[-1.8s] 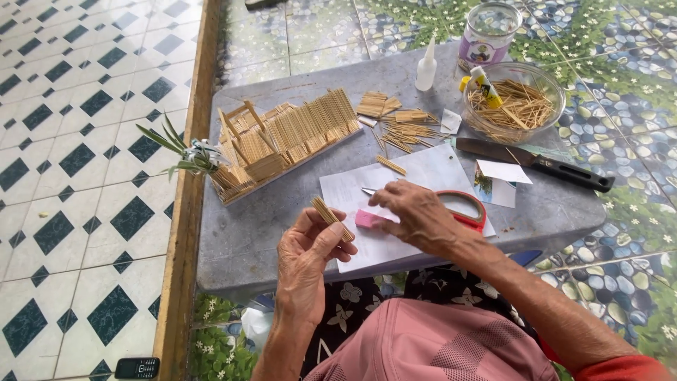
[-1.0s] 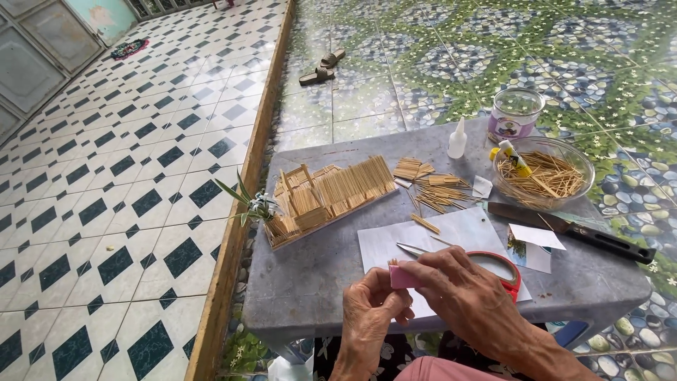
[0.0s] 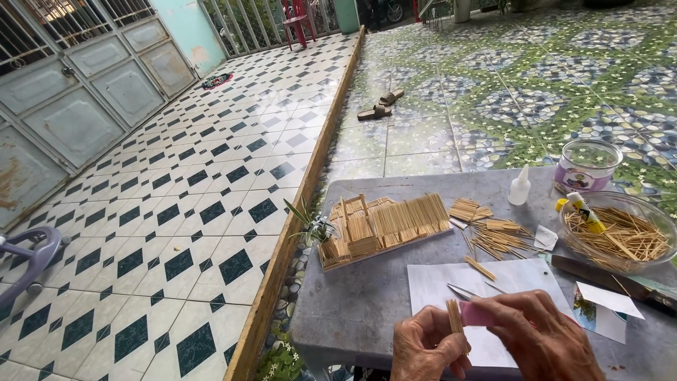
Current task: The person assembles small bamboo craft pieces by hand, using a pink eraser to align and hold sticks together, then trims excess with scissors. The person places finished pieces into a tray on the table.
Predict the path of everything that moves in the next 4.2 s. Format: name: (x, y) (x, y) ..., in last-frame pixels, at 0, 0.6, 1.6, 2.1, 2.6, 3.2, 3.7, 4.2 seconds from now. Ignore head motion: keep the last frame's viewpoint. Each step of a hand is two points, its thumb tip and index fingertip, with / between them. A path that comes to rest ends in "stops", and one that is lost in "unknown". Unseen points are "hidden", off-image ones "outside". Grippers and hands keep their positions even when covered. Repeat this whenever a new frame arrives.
pink eraser: (478, 313) (483, 310) (467, 323) (484, 310) (474, 325) (473, 321) (478, 305) (467, 320)
left hand: (468, 338)/(465, 331) (467, 336)/(468, 322) (469, 321)/(468, 332) unknown
right hand: outside/(466, 308) (487, 337)/(476, 303) (472, 330)/(462, 307) (490, 320)/(481, 298) (487, 328)/(481, 300) (488, 329)/(473, 307) (497, 319)/(481, 292) (475, 326)/(465, 306)

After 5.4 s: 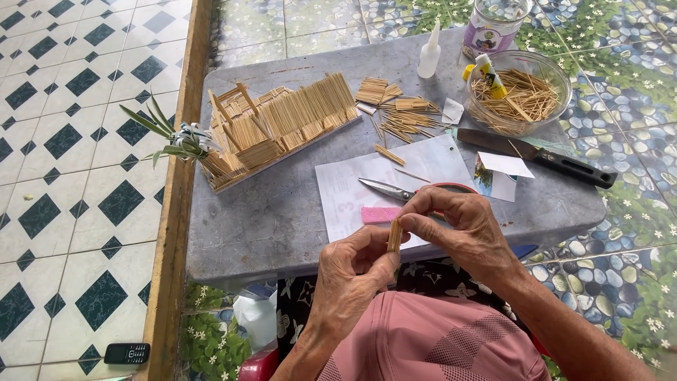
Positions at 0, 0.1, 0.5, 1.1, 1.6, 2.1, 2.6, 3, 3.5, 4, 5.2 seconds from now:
small flat bundle of bamboo sticks: (394, 242) (397, 238) (392, 231) (411, 248) (396, 229) (392, 229) (383, 228) (370, 217) (307, 173) (242, 137) (238, 127)
left hand: (397, 255)/(405, 241) (395, 245)/(405, 235) (393, 245)/(396, 246) (402, 248)/(431, 264) (384, 239)/(386, 252) (374, 232)/(378, 242) (367, 234)/(370, 240) (368, 225)/(366, 220) (310, 173)/(311, 175) (244, 142)/(248, 149) (240, 132)/(246, 136)
right hand: (398, 219)/(398, 232) (404, 211)/(406, 225) (403, 208)/(403, 218) (416, 217)/(410, 222) (408, 209)/(406, 225) (410, 206)/(413, 227) (401, 225)/(402, 221) (393, 219)/(395, 219) (328, 176)/(332, 160) (334, 194)/(329, 185) (243, 130)/(249, 110)

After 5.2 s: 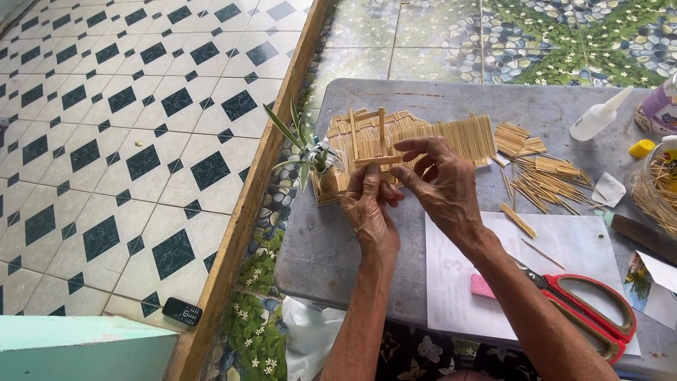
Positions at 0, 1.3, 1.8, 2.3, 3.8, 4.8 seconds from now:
right hand: (388, 169)/(399, 148) (385, 159)/(389, 143) (385, 158)/(389, 143) (384, 156)/(389, 145) stops

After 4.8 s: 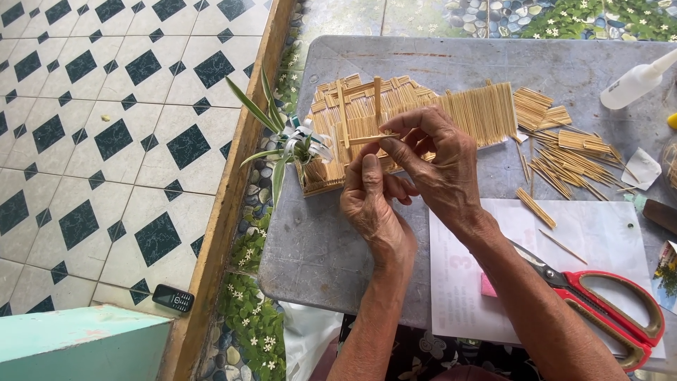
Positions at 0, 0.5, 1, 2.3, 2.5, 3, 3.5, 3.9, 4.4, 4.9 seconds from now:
small flat bundle of bamboo sticks: (370, 139) (373, 138) (374, 137) (484, 216) (478, 221) (477, 229) (486, 253) (487, 257) (502, 275) (549, 371)
red-handled scissors: (562, 283) (562, 283) (562, 283) (562, 283) (562, 283) (562, 283) (562, 283) (562, 283) (569, 282) (591, 288)
left hand: (371, 157)/(376, 147) (372, 147)/(372, 138) (372, 147)/(373, 144) (499, 169)/(512, 160) (490, 193)/(499, 184) (465, 249)/(469, 229) (487, 249)/(488, 244) (496, 255)/(490, 257) (512, 283)/(507, 275) outside/(547, 371)
right hand: (379, 139)/(388, 126) (379, 141)/(388, 128) (381, 141)/(391, 124) (503, 215)/(508, 215) (500, 214)/(501, 219) (499, 218)/(498, 221) (509, 227)/(496, 231) (509, 236)/(503, 233) (572, 277)/(577, 271) (621, 336)/(635, 323)

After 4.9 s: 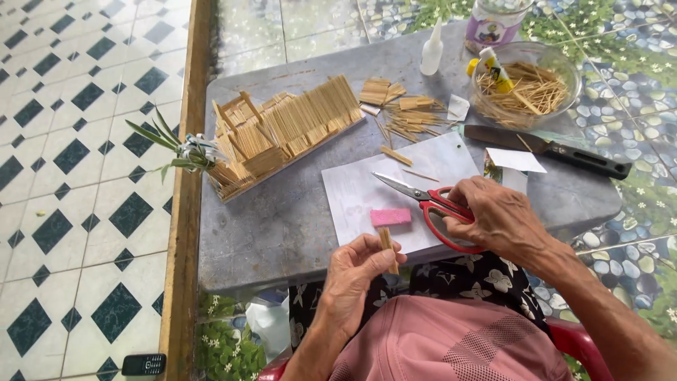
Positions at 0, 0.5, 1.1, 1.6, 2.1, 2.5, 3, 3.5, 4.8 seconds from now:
small flat bundle of bamboo sticks: (388, 250) (416, 290) outside (384, 322) (386, 303) (382, 303) (387, 306) (391, 309) (385, 305)
red-handled scissors: (428, 198) (424, 229) (450, 315) (494, 302) (447, 325) (438, 327) stops
left hand: (394, 253)/(389, 251) (421, 294)/(420, 293) outside (398, 324)/(393, 335) (391, 308)/(393, 305) (389, 311)/(389, 311) (393, 315)/(394, 318) (398, 319)/(394, 325) (392, 310)/(391, 312)
right hand: (450, 220)/(458, 209) (454, 265)/(452, 239) (498, 345)/(416, 305) (477, 279)/(447, 277) (425, 309)/(388, 282) (415, 318)/(386, 290) (414, 316)/(390, 291) (414, 316)/(400, 299) (414, 320)/(393, 292)

